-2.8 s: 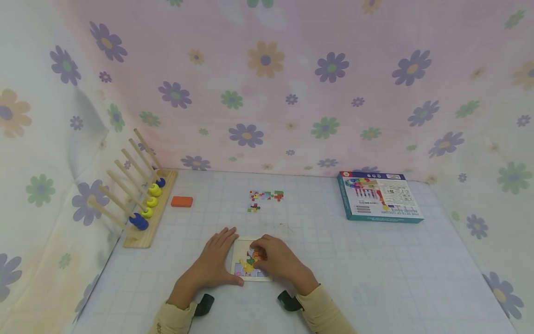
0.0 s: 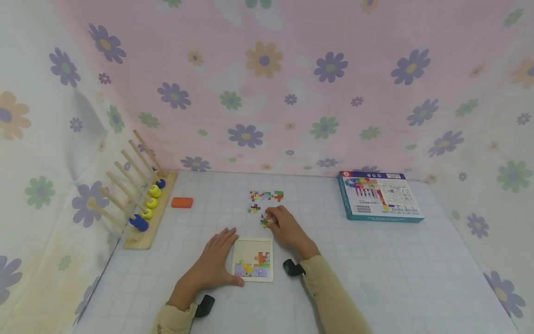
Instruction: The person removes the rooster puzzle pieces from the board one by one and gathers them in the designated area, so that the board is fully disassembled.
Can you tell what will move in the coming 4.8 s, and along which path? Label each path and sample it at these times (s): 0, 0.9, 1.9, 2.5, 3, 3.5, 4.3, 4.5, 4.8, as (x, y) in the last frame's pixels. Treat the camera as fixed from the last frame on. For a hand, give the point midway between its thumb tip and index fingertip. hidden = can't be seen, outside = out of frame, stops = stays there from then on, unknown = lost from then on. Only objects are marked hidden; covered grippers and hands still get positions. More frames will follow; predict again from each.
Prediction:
green and yellow puzzle piece: (265, 221) (266, 208) stops
right hand: (271, 218) (272, 207) (273, 207) (270, 235) (265, 262) stops

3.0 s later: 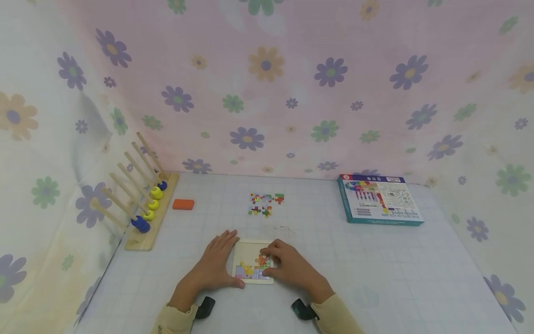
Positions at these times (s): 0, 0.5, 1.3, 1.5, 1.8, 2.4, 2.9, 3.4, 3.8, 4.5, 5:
orange puzzle piece: (263, 260) (263, 260) (264, 260) (264, 260) (264, 260) (264, 259) (267, 248) (272, 231) (278, 214) (280, 209) (281, 209)
right hand: (265, 264) (265, 267) (267, 264) (267, 264) (267, 263) (267, 261) (272, 250) (277, 232) (283, 216) (284, 210) (284, 210)

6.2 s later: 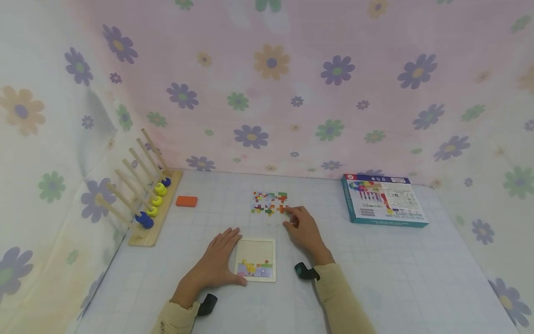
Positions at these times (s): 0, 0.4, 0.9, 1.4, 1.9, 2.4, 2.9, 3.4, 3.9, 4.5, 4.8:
purple and yellow corner puzzle piece: (243, 269) (243, 269) (243, 269) (242, 269) (243, 268) (243, 269) (242, 269) (243, 269) (243, 268) (246, 262) (255, 242)
right hand: (288, 217) (281, 231) (255, 256) (246, 270) (246, 271) (247, 272) (247, 272) (249, 271) (248, 271) (250, 261) (260, 243)

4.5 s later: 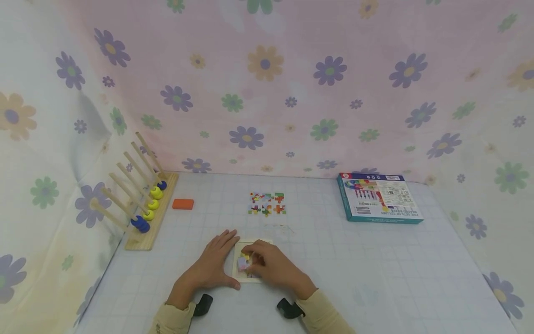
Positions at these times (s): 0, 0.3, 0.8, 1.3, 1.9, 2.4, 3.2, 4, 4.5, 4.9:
purple and yellow corner puzzle piece: (244, 263) (252, 243) (254, 229) (254, 222) stops
right hand: (248, 262) (257, 244) (259, 230) (258, 225) (258, 224) (258, 224) (258, 225) (255, 255) (254, 273) (255, 277)

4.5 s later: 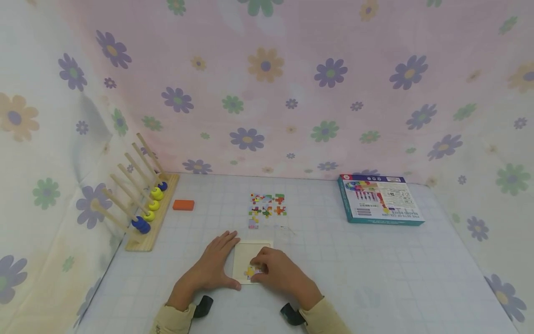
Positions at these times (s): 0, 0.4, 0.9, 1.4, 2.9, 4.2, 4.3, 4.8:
yellow and purple edge puzzle piece: (251, 273) (252, 272) (252, 273) (253, 273) (263, 251) (266, 223) stops
right hand: (255, 274) (255, 278) (255, 278) (256, 278) (267, 252) (271, 224) stops

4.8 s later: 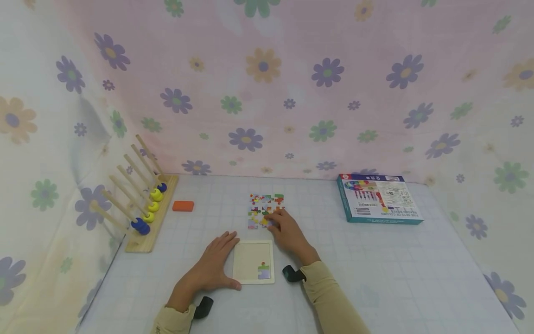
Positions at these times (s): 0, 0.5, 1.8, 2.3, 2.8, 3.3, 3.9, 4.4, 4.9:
right hand: (271, 223) (272, 222) (272, 223) (274, 225) (274, 223) (274, 223) (269, 248) (265, 274) (266, 276)

